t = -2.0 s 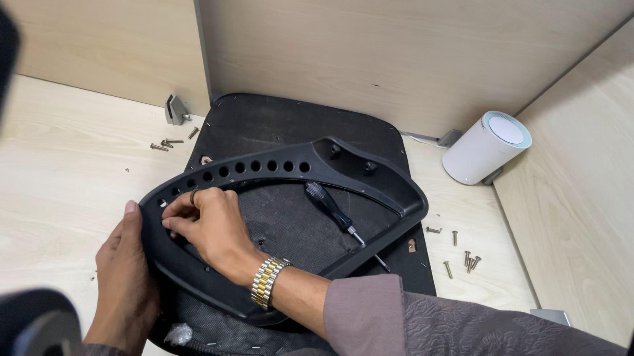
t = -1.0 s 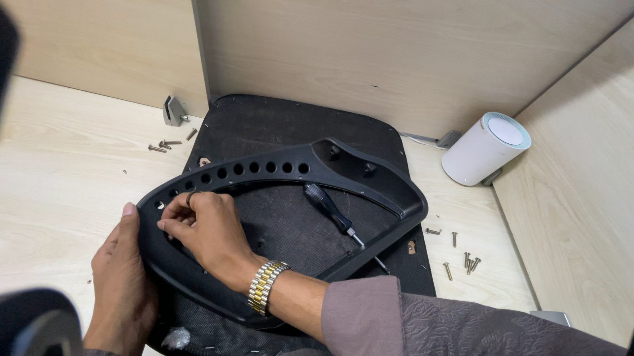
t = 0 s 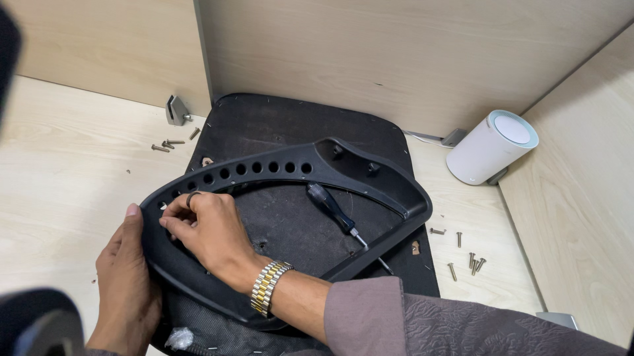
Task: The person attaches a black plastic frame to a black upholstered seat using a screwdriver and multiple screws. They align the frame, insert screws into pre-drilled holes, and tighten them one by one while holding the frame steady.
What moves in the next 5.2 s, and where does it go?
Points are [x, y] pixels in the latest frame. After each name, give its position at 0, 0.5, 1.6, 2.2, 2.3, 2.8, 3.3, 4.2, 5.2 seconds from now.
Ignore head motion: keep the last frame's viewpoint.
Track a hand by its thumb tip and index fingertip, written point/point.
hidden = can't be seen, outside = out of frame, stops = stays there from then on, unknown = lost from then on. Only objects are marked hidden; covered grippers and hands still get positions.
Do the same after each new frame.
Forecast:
left hand: [128, 212]/[158, 218] [127, 210]/[157, 216] [128, 208]/[160, 216] [156, 211]/[158, 213] [154, 211]/[156, 213] [155, 208]/[161, 209] [165, 207]/[166, 201] [162, 217]/[159, 203] [163, 216]/[150, 200]
right hand: [164, 219]/[166, 217] [163, 228]/[168, 221] [163, 226]/[167, 224] [170, 224]/[173, 223] [170, 224]/[176, 221] [169, 222]/[178, 221] [177, 218]/[182, 218] [177, 215]/[181, 219] [296, 219]/[299, 197]

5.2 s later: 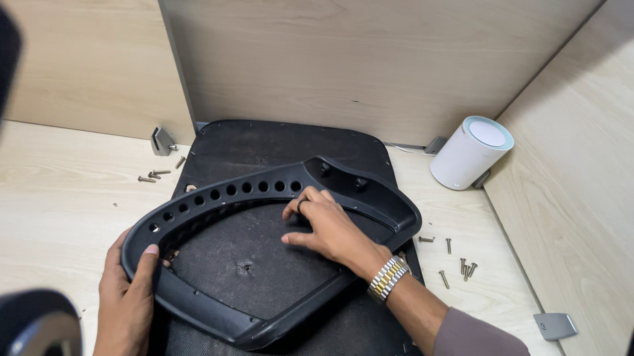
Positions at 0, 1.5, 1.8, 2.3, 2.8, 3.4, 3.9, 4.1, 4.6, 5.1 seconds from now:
black plastic armrest frame: [288, 193] [337, 186] [332, 187] [333, 186] [333, 187] [331, 186] stops
black-handled screwdriver: hidden [269, 174] [267, 180] [272, 181] [274, 181] [285, 185] [283, 183] [280, 185] [279, 184] [259, 183]
left hand: [152, 250]/[140, 234] [205, 230]/[194, 215] [204, 231]/[194, 219] [204, 230]/[195, 215] [203, 232]/[193, 218] [207, 237]/[196, 216] [207, 235]/[196, 217] [207, 234]/[197, 215] [208, 235]/[195, 215] [225, 231]/[214, 215]
right hand: [283, 242]/[286, 220] [274, 161]/[284, 141] [272, 167]/[283, 145] [279, 170]/[289, 153] [279, 170]/[290, 151] [277, 185]/[274, 189] [276, 184]/[280, 184] [271, 188]/[270, 187] [264, 188]/[268, 187] [232, 203]/[238, 201]

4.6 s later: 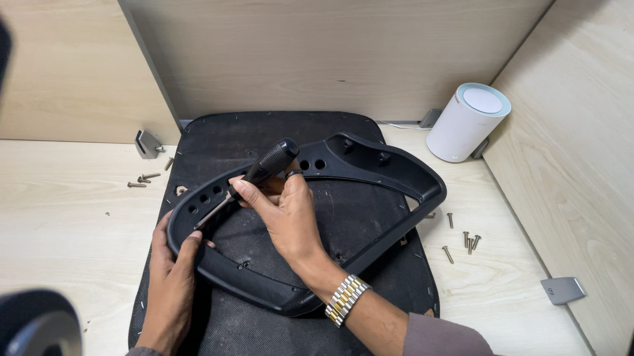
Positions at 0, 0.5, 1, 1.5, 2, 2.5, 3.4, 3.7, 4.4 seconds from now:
black-handled screwdriver: [254, 176] [231, 178] [210, 174] [202, 173] [190, 186] [198, 177] [188, 176] [204, 171] [212, 167]
left hand: [194, 235]/[180, 217] [209, 230]/[195, 215] [202, 230]/[193, 217] [197, 233]/[195, 215] [196, 230]/[190, 226] [195, 227]/[192, 217] [198, 225]/[188, 214] [199, 222]/[195, 213] [201, 225]/[195, 213]
right hand: [239, 183]/[246, 180] [205, 201]/[214, 199] [198, 198]/[197, 191] [183, 200]/[184, 181] [166, 216]/[188, 205] [183, 207]/[176, 192] [179, 206]/[176, 189] [183, 202]/[196, 198] [190, 194]/[193, 185]

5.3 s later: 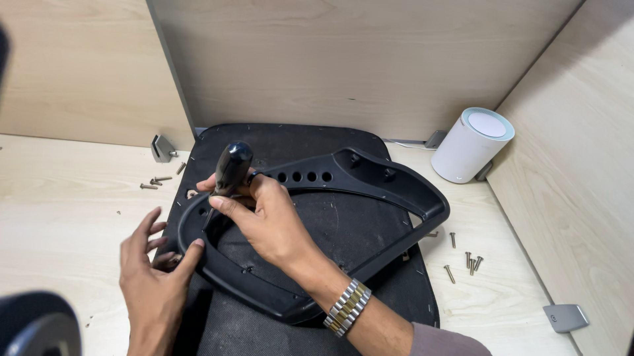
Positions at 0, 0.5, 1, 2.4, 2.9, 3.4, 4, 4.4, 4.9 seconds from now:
black-handled screwdriver: [228, 177] [240, 178] [236, 175] [230, 173] [218, 180] [229, 172] [232, 177] [229, 179] [239, 185]
left hand: [197, 242]/[157, 211] [198, 244]/[183, 229] [215, 234]/[197, 224] [203, 238]/[190, 220] [198, 242]/[189, 222] [200, 239]/[189, 219] stops
right hand: [212, 201]/[205, 190] [214, 199]/[223, 196] [208, 198]/[230, 205] [204, 195]/[221, 171] [203, 206]/[209, 187] [215, 194]/[214, 168] [209, 198]/[230, 194] [209, 202]/[213, 187] [201, 202]/[220, 197]

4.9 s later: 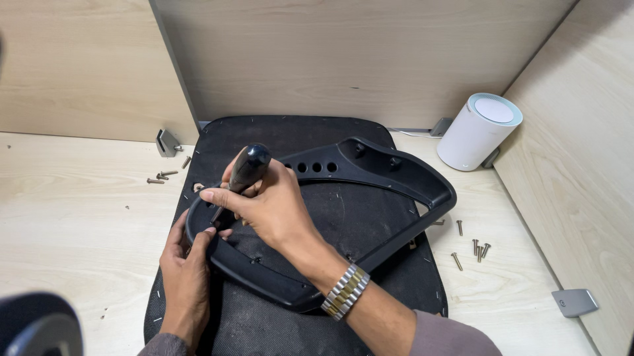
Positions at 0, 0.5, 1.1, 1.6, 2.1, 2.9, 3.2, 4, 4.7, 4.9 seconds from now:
black-handled screwdriver: [243, 176] [235, 175] [236, 164] [241, 166] [232, 159] [218, 165] [217, 175] [221, 169] [214, 170] [214, 169]
left hand: [209, 231]/[197, 212] [209, 231]/[195, 212] [215, 221]/[213, 211] [217, 217]/[206, 217] [215, 218]/[203, 222] [212, 220]/[202, 222] [222, 227]/[201, 216] [215, 219]/[210, 220] stops
right hand: [205, 193]/[224, 188] [217, 198]/[220, 186] [210, 184]/[230, 189] [213, 187]/[232, 193] [223, 172]/[227, 146] [206, 193]/[207, 166] [203, 199]/[215, 186] [203, 193]/[211, 181] [195, 194]/[210, 187] [202, 194]/[204, 177]

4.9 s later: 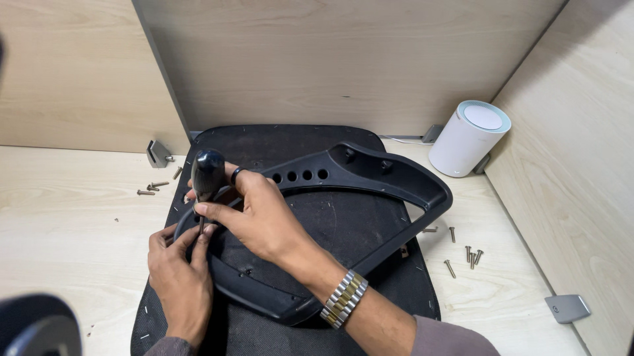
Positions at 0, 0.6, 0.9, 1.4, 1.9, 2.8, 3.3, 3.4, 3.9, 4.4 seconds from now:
left hand: [208, 233]/[202, 230] [213, 235]/[180, 225] [210, 233]/[201, 237] [209, 234]/[199, 237] [209, 235]/[202, 239] [208, 237]/[197, 240] [209, 236]/[198, 238] stops
right hand: [194, 208]/[197, 191] [181, 203]/[200, 197] [195, 203]/[197, 185] [188, 205]/[206, 198] [203, 209]/[200, 188] [188, 213]/[200, 202] [189, 215]/[193, 202] [185, 212]/[192, 199] [192, 209]/[204, 199] [193, 210]/[197, 198]

